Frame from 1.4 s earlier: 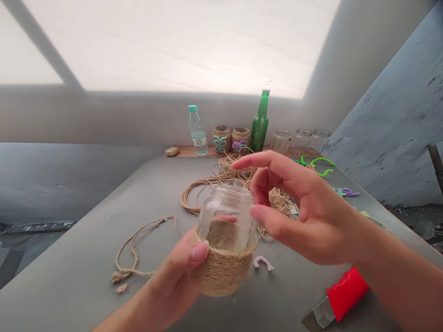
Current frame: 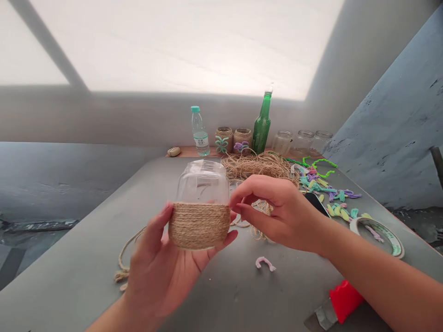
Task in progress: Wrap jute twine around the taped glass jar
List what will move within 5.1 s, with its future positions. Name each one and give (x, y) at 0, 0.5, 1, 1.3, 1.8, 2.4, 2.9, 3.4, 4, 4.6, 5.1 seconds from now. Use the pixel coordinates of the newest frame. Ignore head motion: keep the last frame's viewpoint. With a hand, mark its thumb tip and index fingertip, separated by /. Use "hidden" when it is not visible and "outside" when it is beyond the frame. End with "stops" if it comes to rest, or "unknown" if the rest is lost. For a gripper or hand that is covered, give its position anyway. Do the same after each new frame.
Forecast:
twine-wrapped glass jar: (201, 205) (214, 209) (235, 238) (239, 241) (237, 241) (236, 233) (241, 241) (239, 240) (232, 238) (233, 233) (234, 235)
loose pile of jute twine: (258, 170) (263, 171) (272, 181) (274, 180) (274, 178) (270, 179) stops
left hand: (175, 201)/(205, 189) (202, 205)/(217, 204) (241, 237)/(251, 225) (233, 233)/(256, 235) (224, 229)/(248, 226) (226, 229)/(249, 224) (235, 238)/(252, 229) (231, 233)/(251, 228) (217, 229)/(238, 226) (218, 231)/(237, 225) (221, 232)/(242, 228)
right hand: (239, 210)/(231, 211) (247, 217)/(237, 219) (274, 249)/(257, 246) (281, 254)/(260, 247) (285, 260)/(261, 252) (283, 252)/(262, 247) (281, 250)/(263, 246) (280, 251)/(261, 243) (283, 248)/(261, 240) stops

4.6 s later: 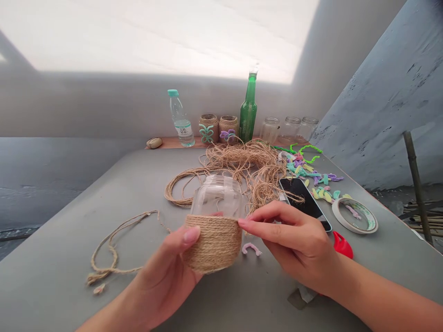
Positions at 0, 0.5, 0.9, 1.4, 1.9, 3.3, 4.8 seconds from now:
twine-wrapped glass jar: (215, 224) (215, 226) (213, 225) (214, 219) (222, 213) (221, 214) (214, 211)
left hand: (197, 223)/(219, 216) (200, 224)/(224, 218) (195, 231)/(223, 214) (200, 227)/(226, 204) (202, 216)/(219, 197) (201, 211)/(229, 211) (195, 204)/(231, 217)
right hand: (266, 233)/(239, 225) (267, 234)/(241, 227) (270, 233)/(243, 228) (268, 237)/(243, 229) (264, 241)/(240, 227) (261, 244)/(236, 225) (262, 236)/(236, 217)

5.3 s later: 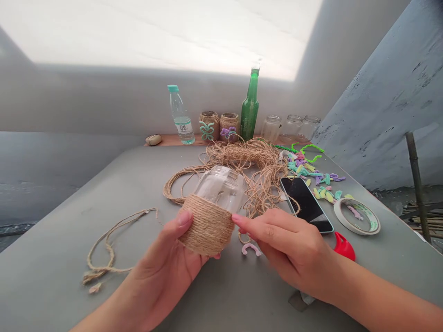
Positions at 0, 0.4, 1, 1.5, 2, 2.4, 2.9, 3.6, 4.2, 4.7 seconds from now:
twine-wrapped glass jar: (213, 211) (211, 213) (216, 215) (205, 208) (206, 211) (212, 214) (203, 212) (217, 230) (206, 222) (215, 237)
left hand: (196, 209)/(216, 203) (192, 204)/(223, 208) (196, 209)/(223, 213) (186, 202)/(217, 203) (184, 203)/(214, 201) (196, 216)/(214, 208) (185, 204)/(203, 201) (207, 221)/(226, 220) (187, 209)/(214, 204) (209, 234)/(229, 223)
right hand: (262, 240)/(236, 220) (263, 241)/(237, 222) (263, 241)/(235, 221) (263, 240)/(235, 222) (266, 236)/(238, 220) (263, 240)/(236, 221) (265, 238)/(237, 219) (268, 242)/(234, 229) (269, 237)/(239, 225) (272, 240)/(239, 230)

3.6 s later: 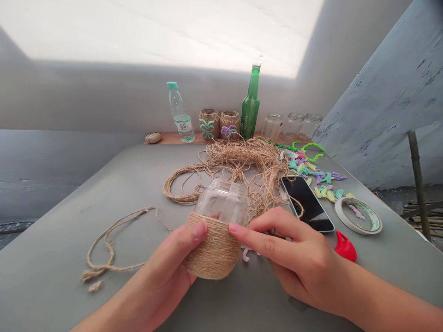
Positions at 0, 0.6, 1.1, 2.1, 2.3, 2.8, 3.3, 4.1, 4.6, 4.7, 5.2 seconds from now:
twine-wrapped glass jar: (216, 230) (205, 222) (214, 237) (212, 236) (211, 237) (213, 232) (209, 220) (210, 217) (205, 213) stops
left hand: (206, 220)/(226, 220) (185, 208)/(213, 203) (208, 234)/(229, 222) (200, 238)/(227, 219) (198, 236)/(223, 219) (189, 225)/(222, 214) (191, 211)/(215, 205) (186, 210)/(211, 203) (177, 202)/(219, 209) (179, 203)/(222, 214) (181, 202)/(221, 214)
right hand: (268, 242)/(234, 229) (269, 237)/(238, 225) (272, 240)/(238, 230) (271, 237)/(242, 223) (271, 240)/(240, 229) (271, 243)/(240, 233) (270, 242)/(240, 230) (266, 243)/(237, 225) (264, 244)/(237, 222) (262, 247)/(235, 226) (265, 256)/(234, 236)

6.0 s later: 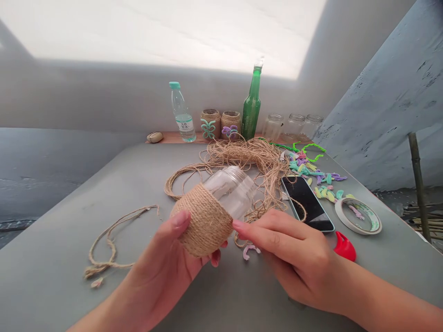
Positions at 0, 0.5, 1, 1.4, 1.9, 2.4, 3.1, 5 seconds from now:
twine-wrapped glass jar: (213, 211) (208, 212) (211, 210) (208, 211) (211, 212) (214, 208) (204, 210) (78, 246)
loose pile of jute twine: (253, 159) (251, 158) (251, 158) (252, 158) (252, 158) (251, 159) (251, 159) (247, 171)
left hand: (193, 209)/(213, 202) (182, 198)/(212, 199) (190, 204)/(212, 202) (182, 196)/(216, 200) (186, 201)/(225, 215) (183, 199)/(218, 197) (178, 200)/(223, 213) (16, 223)/(188, 212)
right hand: (265, 246)/(235, 225) (263, 247)/(231, 230) (262, 248)/(233, 223) (263, 248)/(234, 228) (262, 247)/(235, 221) (261, 246)/(237, 216) (262, 249)/(234, 226) (271, 201)/(262, 183)

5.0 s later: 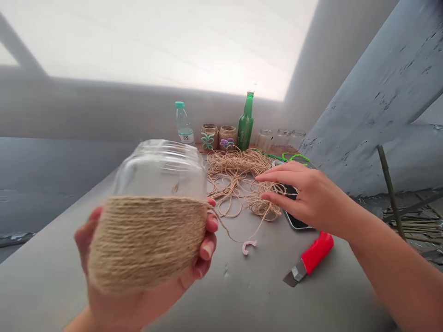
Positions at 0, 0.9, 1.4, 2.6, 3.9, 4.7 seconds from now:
twine-wrapped glass jar: (152, 219) (219, 223) (215, 214) (211, 214) (214, 211) (213, 217)
left hand: (123, 204)/(211, 203) (202, 201)/(230, 193) (200, 204)/(223, 202) (189, 204)/(211, 202) (191, 201)/(221, 200) (190, 208)/(219, 207)
right hand: (265, 199)/(258, 186) (246, 235)/(250, 232) (254, 226)/(248, 220) (264, 230)/(240, 220) (265, 226)/(243, 217) (267, 231)/(243, 223)

